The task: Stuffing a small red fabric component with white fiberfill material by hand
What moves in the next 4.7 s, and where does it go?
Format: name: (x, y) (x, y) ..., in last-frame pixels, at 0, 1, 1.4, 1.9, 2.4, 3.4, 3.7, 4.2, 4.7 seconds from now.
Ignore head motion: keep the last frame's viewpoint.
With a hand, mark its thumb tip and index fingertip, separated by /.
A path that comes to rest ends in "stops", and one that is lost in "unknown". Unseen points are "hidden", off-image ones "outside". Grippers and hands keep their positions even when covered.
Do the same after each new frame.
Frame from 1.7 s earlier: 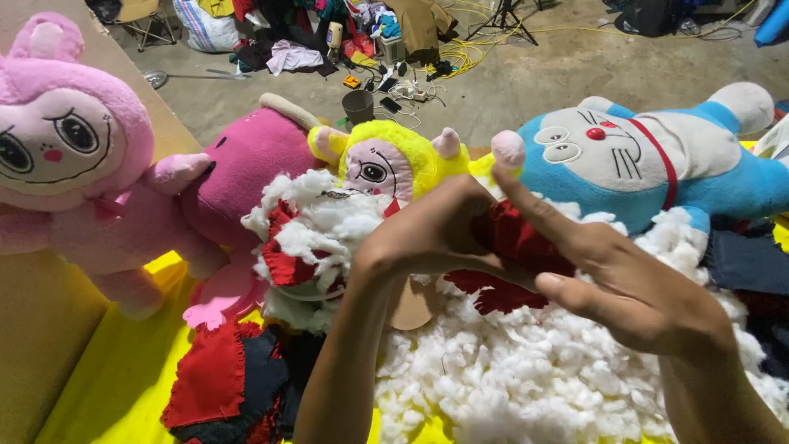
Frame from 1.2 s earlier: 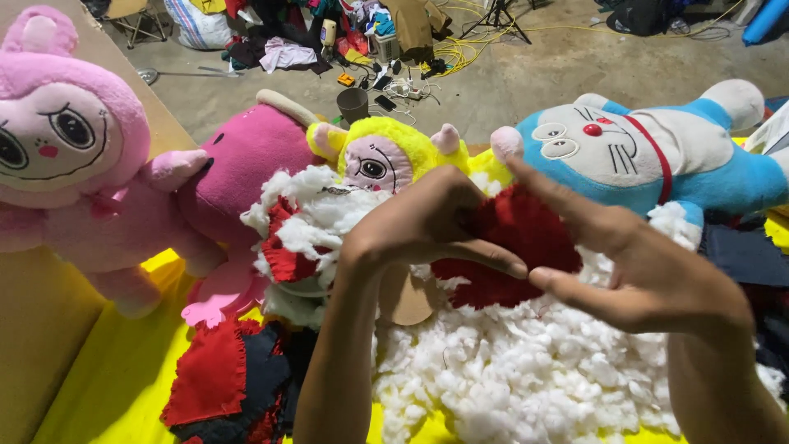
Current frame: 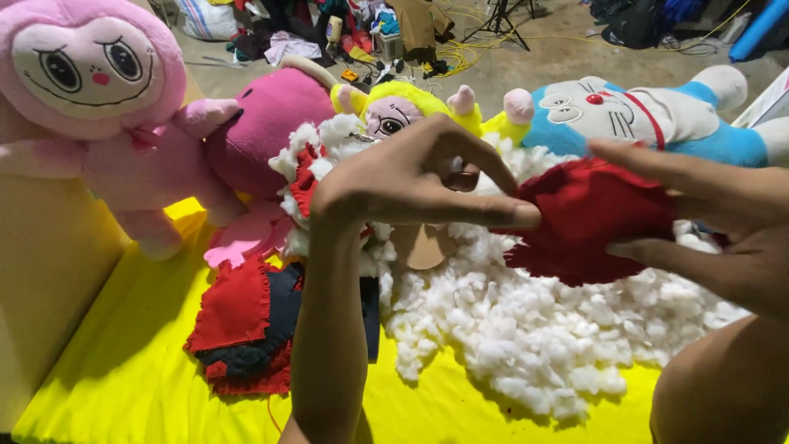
small red fabric pouch: (589, 220) (606, 224) (626, 202) (590, 147) (518, 130) (512, 143) stops
small white fiberfill tuft: hidden hidden hidden hidden (569, 104) (552, 111) (552, 111) (552, 114) (561, 112)
left hand: (513, 221)/(513, 212) (587, 202)/(586, 204) (587, 133)/(588, 167) (556, 116)/(562, 127) (494, 132)/(503, 133) (513, 127)/(502, 154) (505, 124)/(510, 138) (504, 124)/(509, 131) (502, 122)/(510, 130)

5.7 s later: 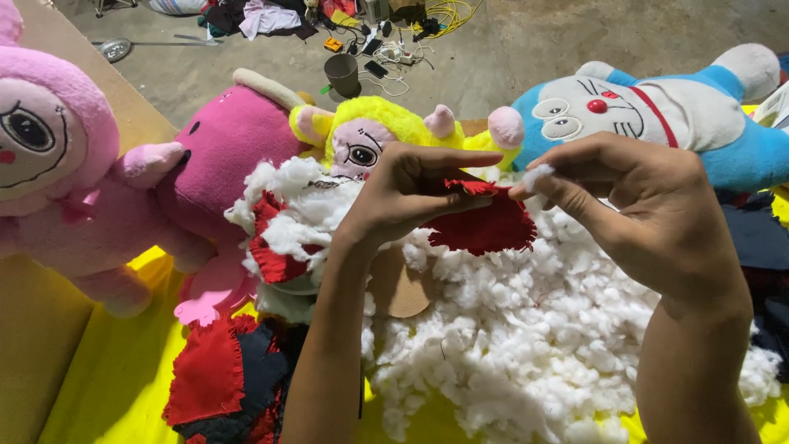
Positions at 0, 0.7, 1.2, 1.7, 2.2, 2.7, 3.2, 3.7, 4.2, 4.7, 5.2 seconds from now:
small red fabric pouch: (483, 220) (483, 208) (486, 207) (496, 212) (523, 221) (518, 237) (515, 255) (512, 252) (480, 242) (475, 245) (484, 228)
small white fiberfill tuft: (538, 178) (546, 161) (536, 168) (544, 175) (535, 174) (528, 186) (531, 204) (536, 202) (529, 205) (535, 204) (545, 182)
left hand: (466, 208)/(490, 157) (471, 177)/(488, 179) (481, 191)/(488, 178) (479, 168)/(507, 169) (504, 196)/(512, 158) (496, 208)/(502, 191) (495, 219)/(497, 205) (494, 210)/(495, 200) (479, 197)/(490, 188) (474, 179)/(496, 190) (492, 259)/(494, 248)
right hand: (543, 199)/(540, 171) (549, 176)/(550, 155) (538, 184)/(540, 165) (542, 191)/(544, 161) (544, 194)/(545, 163) (526, 203)/(552, 104) (526, 231)/(530, 148) (530, 227)/(523, 196) (527, 225)/(515, 206) (529, 231)/(513, 214) (547, 207)/(526, 192)

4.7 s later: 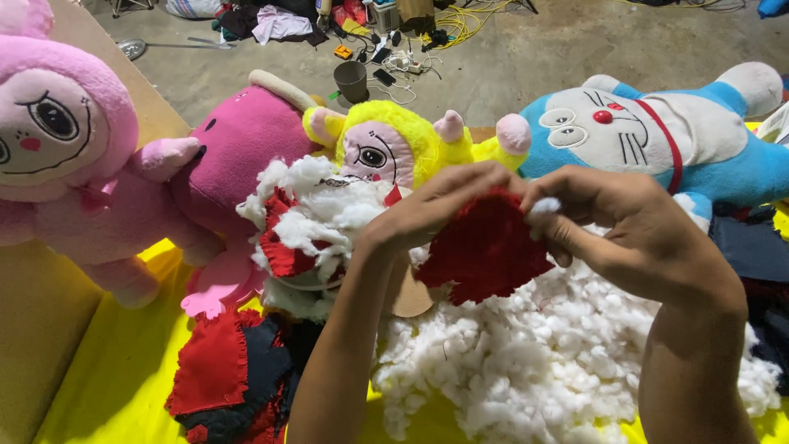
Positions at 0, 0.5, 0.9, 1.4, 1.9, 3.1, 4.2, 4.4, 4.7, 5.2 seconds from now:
small red fabric pouch: (486, 247) (495, 231) (508, 206) (500, 206) (502, 216) (510, 224) (510, 229) (505, 227) (495, 224) (498, 234)
small white fiberfill tuft: (545, 208) (556, 187) (562, 179) (530, 202) hidden hidden hidden hidden hidden hidden
left hand: (487, 184)/(507, 196) (503, 260)/(504, 250) (518, 251)/(531, 205) (508, 235)/(522, 217) (514, 241)/(511, 241) (510, 255)/(505, 255) (467, 260)/(476, 232) (462, 252)/(473, 229) (451, 248)/(468, 219) (469, 267)/(480, 238)
right hand: (539, 234)/(524, 218) (557, 211)/(537, 197) (568, 200)/(562, 166) (541, 212)/(533, 213) (536, 225)/(526, 204) (518, 254)/(496, 232) (548, 275)/(524, 251) (541, 277)/(525, 258) (517, 276)/(499, 241) (509, 270)/(489, 233)

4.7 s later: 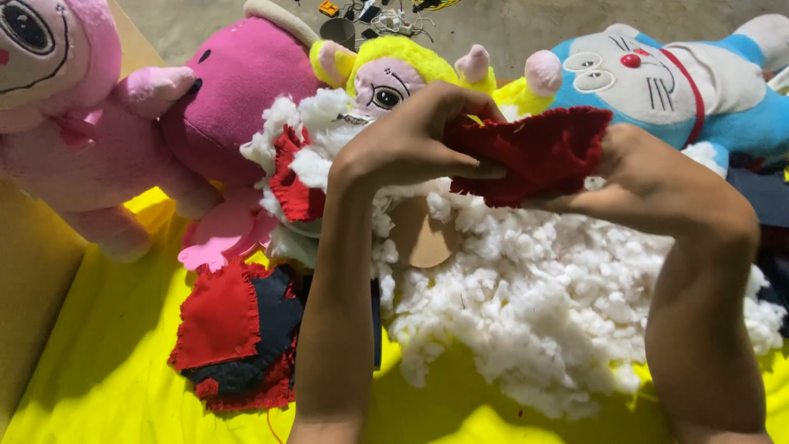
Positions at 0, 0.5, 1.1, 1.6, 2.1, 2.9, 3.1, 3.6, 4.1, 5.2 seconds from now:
small red fabric pouch: (533, 155) (532, 168) (519, 184) (518, 220) (516, 229) (519, 238) (518, 230) (515, 236) (519, 239) (520, 247)
small white fiberfill tuft: hidden hidden (555, 196) (575, 214) (583, 219) (561, 210) (586, 213) (548, 239) (571, 252) (553, 253)
left hand: (489, 178)/(508, 147) (501, 202)/(514, 173) (535, 198)/(518, 172) (513, 231)/(515, 206) (517, 236)/(514, 216) (513, 241)/(518, 221) (513, 235)/(517, 215) (514, 240)/(516, 218) (514, 238)/(515, 219) (523, 267)/(521, 228)
right hand: (549, 213)/(530, 178) (538, 209)/(522, 169) (553, 196)/(561, 190) (565, 222)/(601, 227) (573, 209)/(603, 220) (567, 212)/(567, 198) (604, 229)/(582, 203) (551, 243)/(567, 245) (587, 254)/(586, 259) (564, 264)/(578, 264)

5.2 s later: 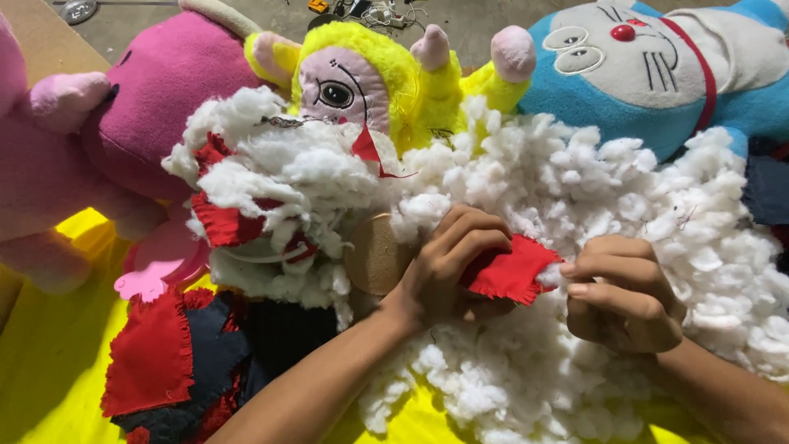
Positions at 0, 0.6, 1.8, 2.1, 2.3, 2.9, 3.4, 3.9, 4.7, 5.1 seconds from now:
small red fabric pouch: (510, 269) (506, 262) (503, 254) (507, 253) (506, 254) (524, 242) (511, 228) (508, 239) (514, 232) (514, 242)
small white fiberfill tuft: (551, 275) (526, 262) (532, 250) (534, 254) hidden hidden hidden hidden hidden hidden
left hand: (516, 293)/(509, 247) (516, 283)/(523, 247) (516, 270)/(529, 237) (516, 270)/(531, 237) (515, 270)/(530, 237) (521, 267)/(495, 207) (495, 237)/(481, 199) (503, 251)/(487, 213) (501, 244)/(492, 214) (500, 250)/(495, 216)
right hand: (566, 288)/(582, 290) (530, 285)/(560, 284) (526, 274)/(534, 260) (530, 273)/(540, 260) (528, 267)/(528, 258) (537, 252)/(542, 245) (531, 259)/(534, 226) (532, 265)/(533, 243) (536, 254)/(540, 231) (534, 266)/(525, 258)

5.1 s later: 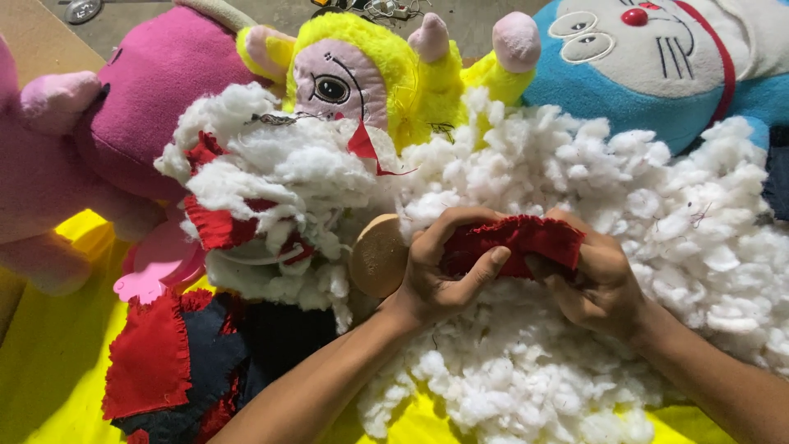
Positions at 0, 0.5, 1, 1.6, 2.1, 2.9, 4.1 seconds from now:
left hand: (500, 255)/(494, 220) (481, 229)/(493, 214) (484, 228)/(496, 216) (494, 235)/(497, 217) (502, 240)/(491, 214) stops
right hand: (537, 271)/(527, 262) (529, 261)/(530, 257) (514, 273)/(513, 256) (523, 268)/(519, 254) (521, 266)/(527, 249) (513, 282)/(524, 258) (501, 289)/(526, 283)

